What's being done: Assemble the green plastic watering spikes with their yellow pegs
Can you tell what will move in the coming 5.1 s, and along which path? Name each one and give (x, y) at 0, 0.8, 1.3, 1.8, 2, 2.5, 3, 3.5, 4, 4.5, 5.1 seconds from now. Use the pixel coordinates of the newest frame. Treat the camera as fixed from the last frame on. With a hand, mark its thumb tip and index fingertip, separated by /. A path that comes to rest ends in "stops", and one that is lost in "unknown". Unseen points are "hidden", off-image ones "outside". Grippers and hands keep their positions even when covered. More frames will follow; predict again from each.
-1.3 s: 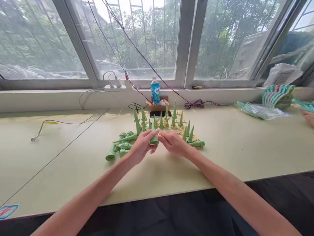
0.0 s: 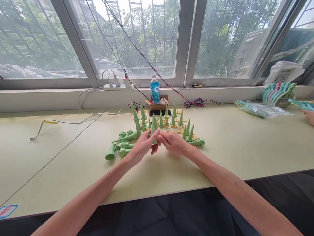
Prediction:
right hand: (158, 137)/(160, 145) (159, 138)/(161, 146) (159, 138)/(162, 147) (158, 139)/(162, 149) (157, 137)/(165, 150) (156, 136)/(167, 149) (159, 133)/(166, 147) (159, 133)/(169, 146) (159, 131)/(168, 143) (159, 132)/(166, 146) (161, 134)/(165, 147)

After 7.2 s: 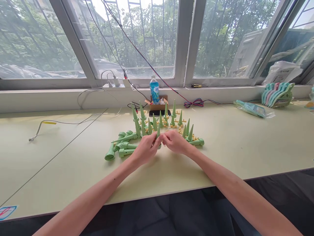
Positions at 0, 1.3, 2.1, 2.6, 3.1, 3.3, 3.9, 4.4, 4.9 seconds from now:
left hand: (163, 137)/(158, 145) (165, 142)/(158, 151) (165, 143)/(160, 151) (163, 138)/(159, 145) (163, 138)/(160, 145) stops
right hand: (161, 135)/(167, 146) (167, 143)/(171, 145) (167, 144)/(172, 145) (163, 136)/(165, 144) (163, 136)/(165, 143) (163, 137)/(166, 144) (162, 137)/(166, 145) (164, 141)/(166, 147) (164, 141)/(167, 146)

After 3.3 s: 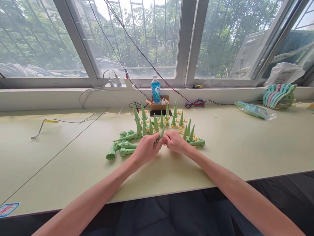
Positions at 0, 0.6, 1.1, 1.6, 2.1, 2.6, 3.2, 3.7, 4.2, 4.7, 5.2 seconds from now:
right hand: (164, 137)/(167, 144) (163, 137)/(166, 145) (165, 141)/(167, 147) (165, 141)/(168, 146) (165, 140)/(166, 146) (165, 141)/(167, 146) (166, 141)/(171, 145) stops

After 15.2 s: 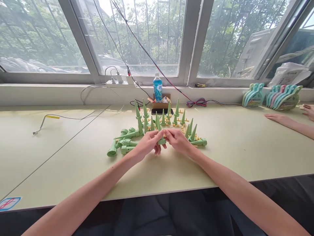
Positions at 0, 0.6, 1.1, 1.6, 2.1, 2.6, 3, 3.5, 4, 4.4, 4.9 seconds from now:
left hand: (166, 131)/(166, 141) (167, 133)/(166, 140) (167, 137)/(159, 143) (166, 132)/(165, 140) (167, 136)/(160, 142) (167, 137)/(163, 143) (168, 138)/(164, 145) stops
right hand: (164, 131)/(168, 140) (164, 130)/(168, 141) (165, 131)/(170, 140) (164, 129)/(168, 140) (164, 131)/(168, 140) (164, 133)/(170, 140) (165, 136)/(171, 141) stops

